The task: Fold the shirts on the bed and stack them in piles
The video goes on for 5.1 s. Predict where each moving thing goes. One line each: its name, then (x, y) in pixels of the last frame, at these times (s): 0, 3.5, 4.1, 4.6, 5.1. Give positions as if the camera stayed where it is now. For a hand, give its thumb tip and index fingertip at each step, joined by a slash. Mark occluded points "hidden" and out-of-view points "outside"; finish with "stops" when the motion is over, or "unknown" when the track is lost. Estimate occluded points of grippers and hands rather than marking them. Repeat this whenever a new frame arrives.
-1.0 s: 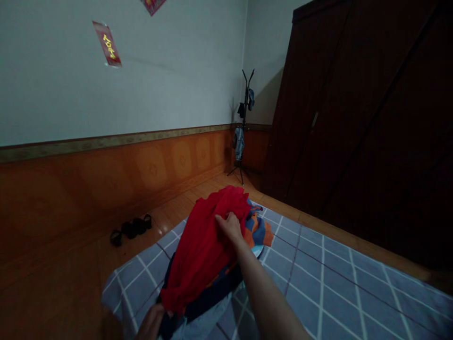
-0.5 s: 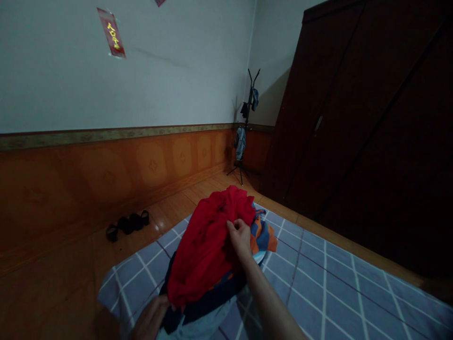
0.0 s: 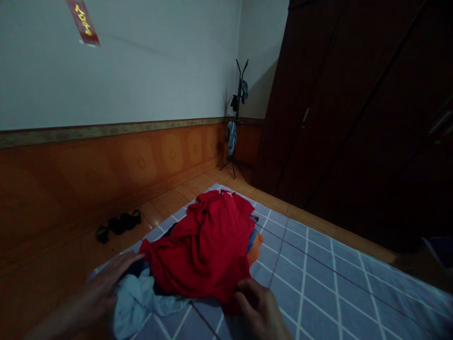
red T-shirt with cartoon eyes: (209, 247) outside outside outside outside
pile of red, blue and orange clothes: (149, 291) (195, 270) (291, 316) stops
left hand: (129, 282)/(141, 257) (229, 222)/(229, 207) outside/(370, 316) unknown

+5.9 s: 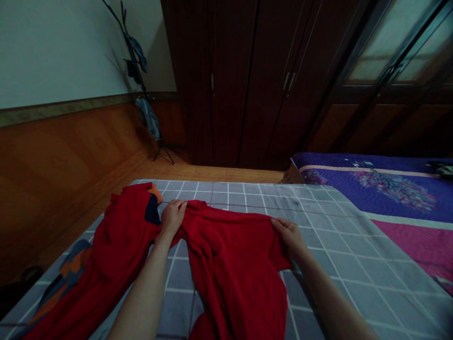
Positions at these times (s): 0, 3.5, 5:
red T-shirt with cartoon eyes: (237, 269) (234, 272) (229, 251)
right hand: (270, 220)/(268, 223) outside (274, 189)/(275, 191)

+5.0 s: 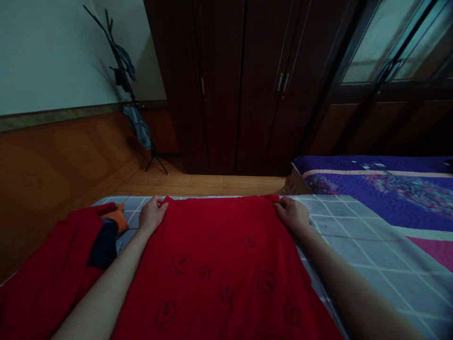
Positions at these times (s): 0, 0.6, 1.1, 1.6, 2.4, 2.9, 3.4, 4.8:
red T-shirt with cartoon eyes: (223, 288) (223, 288) (222, 292) (222, 292) (222, 292) (222, 292) (222, 292) (213, 310)
left hand: (166, 202)/(163, 203) (166, 197)/(165, 192) (187, 215)/(184, 201) (187, 213)/(185, 200) (186, 247)/(190, 222) (170, 305)/(176, 267) (169, 301)/(173, 267) unknown
right hand: (277, 202)/(278, 205) (276, 202)/(279, 195) (255, 220)/(260, 203) (249, 221)/(254, 204) (245, 223)/(250, 203) (246, 221)/(250, 204) (191, 311)/(195, 261) outside

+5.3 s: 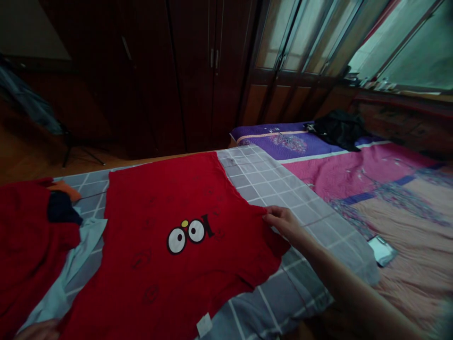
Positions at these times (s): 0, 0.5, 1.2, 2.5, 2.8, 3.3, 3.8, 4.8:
right hand: (262, 218)/(266, 221) (270, 224)/(275, 227) (283, 226)/(281, 224) (259, 217)/(263, 218) (261, 222)/(268, 224) (259, 229)/(259, 233) (265, 229)/(264, 227) (260, 233)/(253, 226)

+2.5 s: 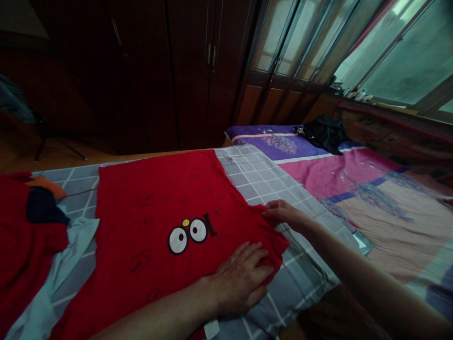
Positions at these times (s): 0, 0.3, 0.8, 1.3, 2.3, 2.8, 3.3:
left hand: (268, 294)/(275, 270) (269, 291)/(271, 272) (267, 286)/(269, 275) (266, 287)/(269, 276) (252, 234)/(252, 220) (243, 229)/(246, 204) (233, 215)/(243, 217)
right hand: (261, 216)/(265, 216) (264, 220)/(269, 222) (264, 227)/(262, 230) (269, 227)/(267, 225) (263, 231)/(256, 225) (270, 259)/(257, 239) (283, 259)/(275, 257)

